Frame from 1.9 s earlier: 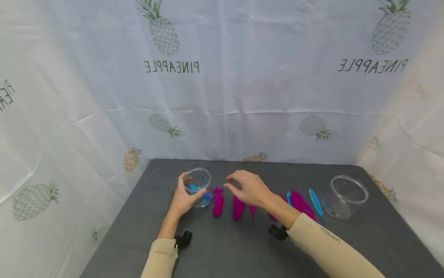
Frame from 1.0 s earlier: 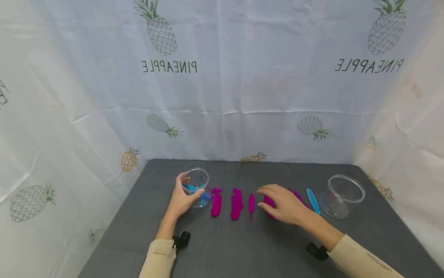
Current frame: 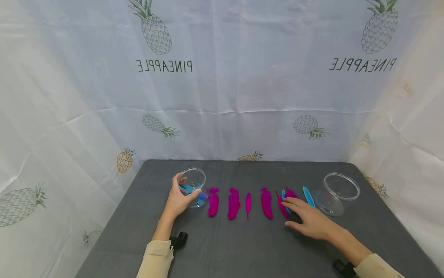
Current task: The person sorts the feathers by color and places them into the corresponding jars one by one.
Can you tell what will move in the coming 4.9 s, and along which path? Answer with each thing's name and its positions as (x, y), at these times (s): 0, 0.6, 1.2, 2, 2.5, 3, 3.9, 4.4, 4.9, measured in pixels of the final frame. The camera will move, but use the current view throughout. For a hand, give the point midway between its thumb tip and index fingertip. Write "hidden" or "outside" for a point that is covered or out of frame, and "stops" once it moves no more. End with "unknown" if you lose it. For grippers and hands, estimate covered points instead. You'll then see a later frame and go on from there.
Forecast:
small blue feather: (284, 198) (284, 199) (283, 197) (283, 198) (276, 191) (261, 183) (232, 167) (215, 164) (200, 173)
right hand: (285, 216) (289, 219) (287, 215) (287, 195) (282, 182) (265, 173) (236, 157) (217, 154) (199, 162)

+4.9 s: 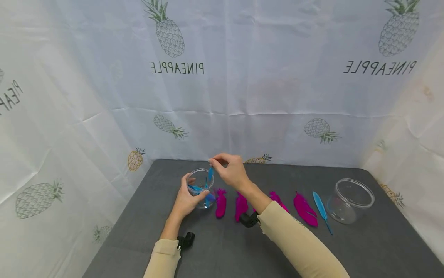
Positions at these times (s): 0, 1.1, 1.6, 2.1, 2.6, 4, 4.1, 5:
small blue feather: (210, 175) (207, 190) (207, 191) hidden hidden hidden hidden hidden
right hand: (208, 163) (201, 179) (209, 178) (230, 187) (247, 200) (320, 222) (322, 224) (325, 232)

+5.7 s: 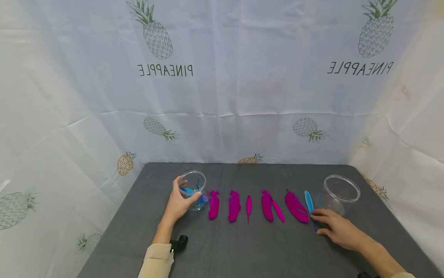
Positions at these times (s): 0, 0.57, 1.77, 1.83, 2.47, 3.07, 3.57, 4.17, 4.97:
long blue feather: (309, 202) (311, 202) (313, 201) (314, 202) (318, 212) (309, 200) (293, 186) (263, 171) (222, 164)
right hand: (316, 228) (311, 228) (305, 227) (305, 227) (304, 209) (308, 188) (295, 170) (265, 154) (221, 147)

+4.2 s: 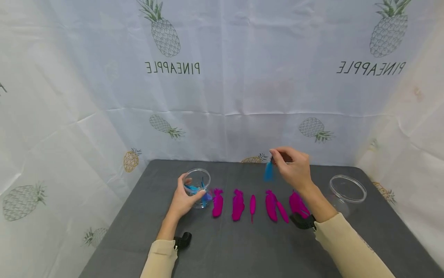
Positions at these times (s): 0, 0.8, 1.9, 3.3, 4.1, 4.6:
long blue feather: (269, 171) (228, 164) (205, 176) (203, 188) (202, 190) (203, 184)
right hand: (271, 154) (228, 146) (199, 164) (197, 182) (197, 185) (198, 178)

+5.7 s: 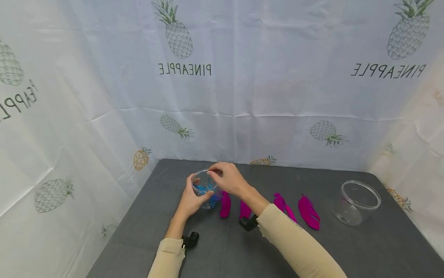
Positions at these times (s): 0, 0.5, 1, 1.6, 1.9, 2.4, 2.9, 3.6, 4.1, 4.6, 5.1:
clear plastic jar: (355, 203) (355, 203) (355, 203) (355, 203) (355, 203) (355, 203) (356, 202) (355, 202) (354, 203) (351, 202) (346, 203)
left hand: (203, 183) (203, 184) (202, 184) (197, 188) (194, 189) (195, 184) (223, 182) (263, 178) (290, 174) (306, 174) (309, 187)
right hand: (207, 174) (227, 178) (257, 184) (298, 189) (322, 189) (354, 186) (374, 191) (368, 197) (366, 198) (363, 197) (356, 198)

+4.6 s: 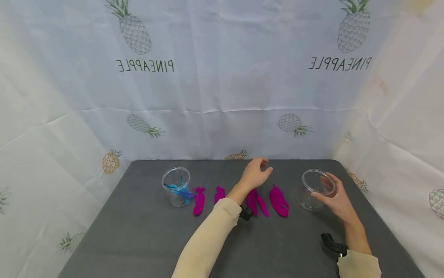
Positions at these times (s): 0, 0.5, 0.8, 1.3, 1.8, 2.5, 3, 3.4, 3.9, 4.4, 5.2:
large magenta feather: (279, 202) (279, 202) (279, 202) (279, 203) (277, 198) (276, 180) (285, 166) (297, 165) (302, 183) (297, 198) (295, 194)
clear plastic jar: (315, 190) (311, 190) (310, 191) (310, 191) (308, 191) (302, 191) (301, 191) stops
left hand: (272, 166) (277, 178) (279, 187) (279, 193) (279, 182) (278, 164) (286, 151) (295, 151) (302, 171) (305, 179) (280, 164)
right hand: (324, 184) (318, 186) (318, 186) (318, 186) (316, 186) (309, 186) (307, 186) stops

